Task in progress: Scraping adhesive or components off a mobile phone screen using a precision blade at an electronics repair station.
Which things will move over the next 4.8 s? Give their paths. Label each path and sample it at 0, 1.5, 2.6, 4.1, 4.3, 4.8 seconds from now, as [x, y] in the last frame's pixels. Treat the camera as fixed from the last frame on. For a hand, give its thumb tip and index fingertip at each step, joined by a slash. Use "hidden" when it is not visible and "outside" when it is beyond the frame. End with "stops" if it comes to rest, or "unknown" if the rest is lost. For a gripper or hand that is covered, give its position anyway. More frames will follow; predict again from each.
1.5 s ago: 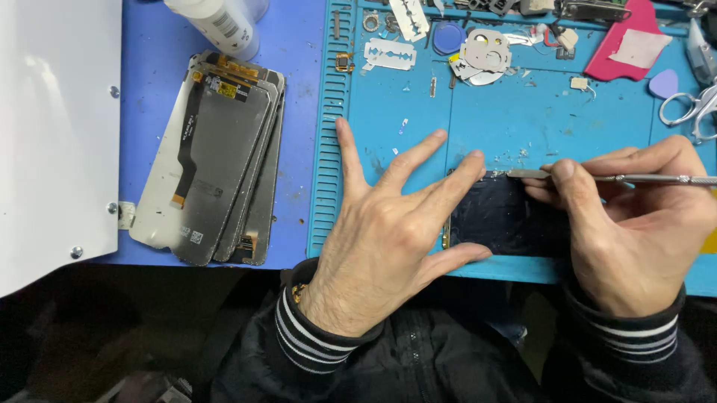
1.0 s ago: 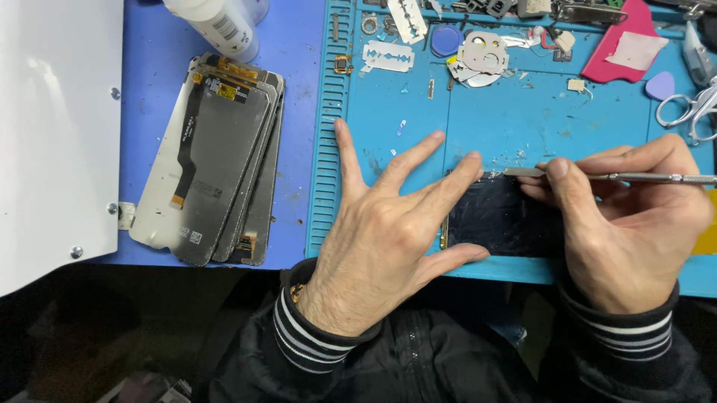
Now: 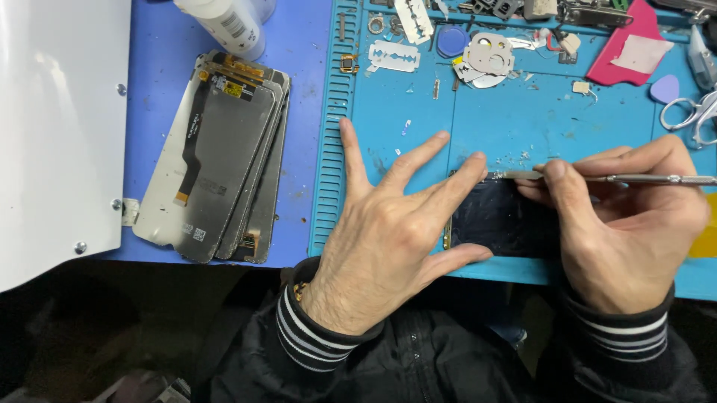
silver precision blade knife: [612, 179] [603, 177] [596, 178] [592, 182] [604, 185] [592, 182]
left hand: [489, 256]/[479, 154] [488, 256]/[477, 156] [489, 257]/[476, 157] [484, 265]/[456, 136] [484, 264]/[459, 139] [484, 259]/[462, 162]
right hand: [554, 154]/[594, 174] [541, 156]/[581, 173] [537, 161]/[575, 176] [535, 160]/[580, 177] [548, 160]/[594, 179] [533, 159]/[573, 178]

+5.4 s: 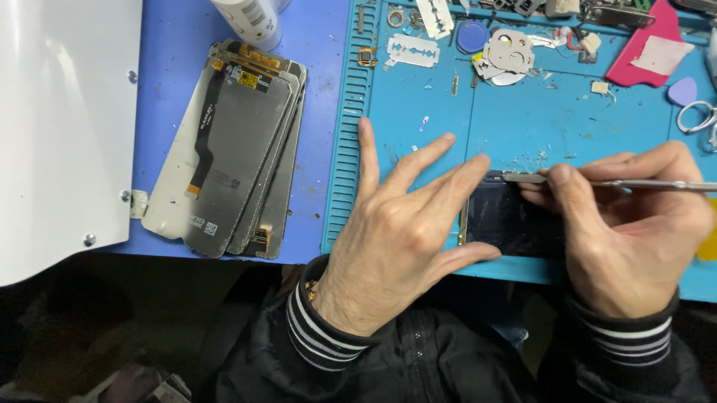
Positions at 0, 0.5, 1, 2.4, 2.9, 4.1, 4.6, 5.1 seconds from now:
right hand: [559, 158]/[596, 179] [558, 157]/[597, 178] [567, 156]/[613, 177] [556, 154]/[594, 175] [571, 155]/[612, 174] [556, 151]/[596, 172] [559, 154]/[595, 176] [566, 154]/[607, 173]

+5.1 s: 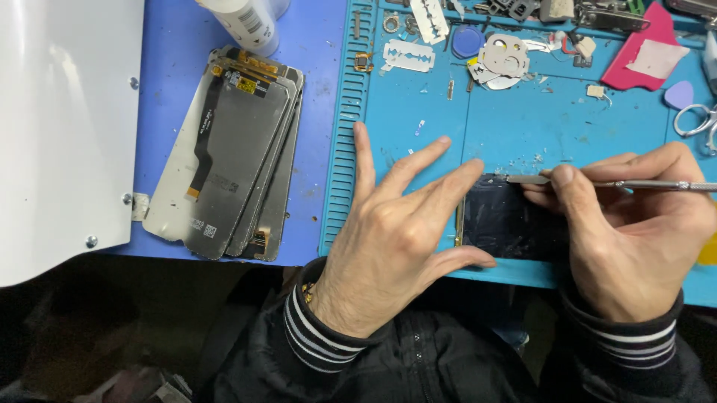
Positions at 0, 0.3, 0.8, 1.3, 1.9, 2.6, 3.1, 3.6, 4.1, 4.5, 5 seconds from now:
silver precision blade knife: [618, 185] [607, 181] [610, 184] [615, 183] [609, 183] [613, 184] [604, 180] [607, 185] [604, 181] [608, 182] [598, 179]
right hand: [564, 159]/[604, 178] [550, 158]/[594, 175] [554, 161]/[594, 182] [559, 158]/[601, 179] [554, 160]/[593, 181] [557, 159]/[596, 181] [546, 157]/[586, 178] [549, 164]/[590, 183] [546, 157]/[583, 179] [550, 159]/[587, 181] [538, 158]/[580, 176]

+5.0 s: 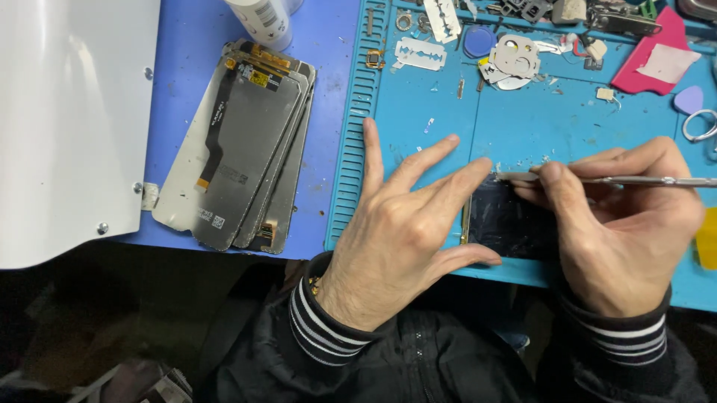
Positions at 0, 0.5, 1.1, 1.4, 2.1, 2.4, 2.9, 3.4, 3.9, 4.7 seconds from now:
silver precision blade knife: [607, 180] [603, 180] [601, 183] [613, 183] [594, 182] [629, 190] [627, 186] [609, 186] [586, 185] [619, 193]
right hand: [547, 159]/[590, 177] [545, 156]/[586, 178] [542, 160]/[581, 178] [556, 158]/[592, 180] [535, 162]/[573, 178] [573, 163]/[619, 182] [571, 159]/[613, 176] [552, 160]/[593, 180] [528, 165]/[563, 181] [564, 167]/[604, 187]

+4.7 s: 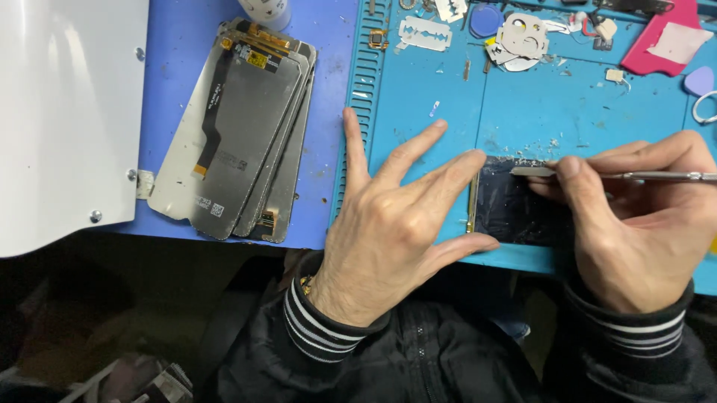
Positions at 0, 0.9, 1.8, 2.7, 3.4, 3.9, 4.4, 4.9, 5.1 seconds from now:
silver precision blade knife: [625, 176] [595, 167] [597, 164] [599, 163] [608, 163] [616, 165] [626, 165] [605, 161] [611, 161]
left hand: [498, 247]/[479, 156] [496, 248]/[476, 152] [497, 253]/[474, 125] [500, 256]/[466, 116] [502, 255]/[472, 122] [500, 254]/[473, 131] [498, 255]/[470, 130] [498, 252]/[471, 130] [499, 253]/[472, 135]
right hand: [568, 150]/[609, 170] [536, 146]/[577, 162] [538, 143]/[580, 159] [541, 140]/[586, 158] [550, 136]/[594, 159] [558, 139]/[595, 161] [569, 138]/[609, 160] [548, 136]/[589, 157] [554, 135]/[596, 155]

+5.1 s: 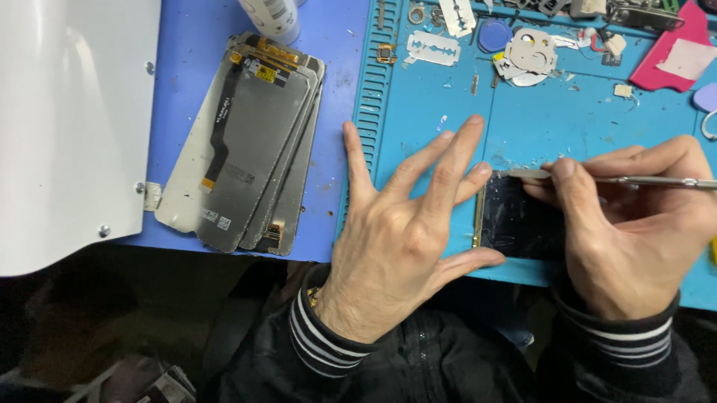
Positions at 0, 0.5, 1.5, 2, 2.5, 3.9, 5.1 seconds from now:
silver precision blade knife: [621, 180] [617, 183] [615, 181] [618, 183] [628, 184] [614, 181] [603, 183]
right hand: [563, 151]/[605, 174] [559, 154]/[599, 178] [554, 155]/[599, 175] [558, 156]/[600, 179] [568, 156]/[617, 179] [552, 157]/[597, 177] [543, 159]/[588, 177]

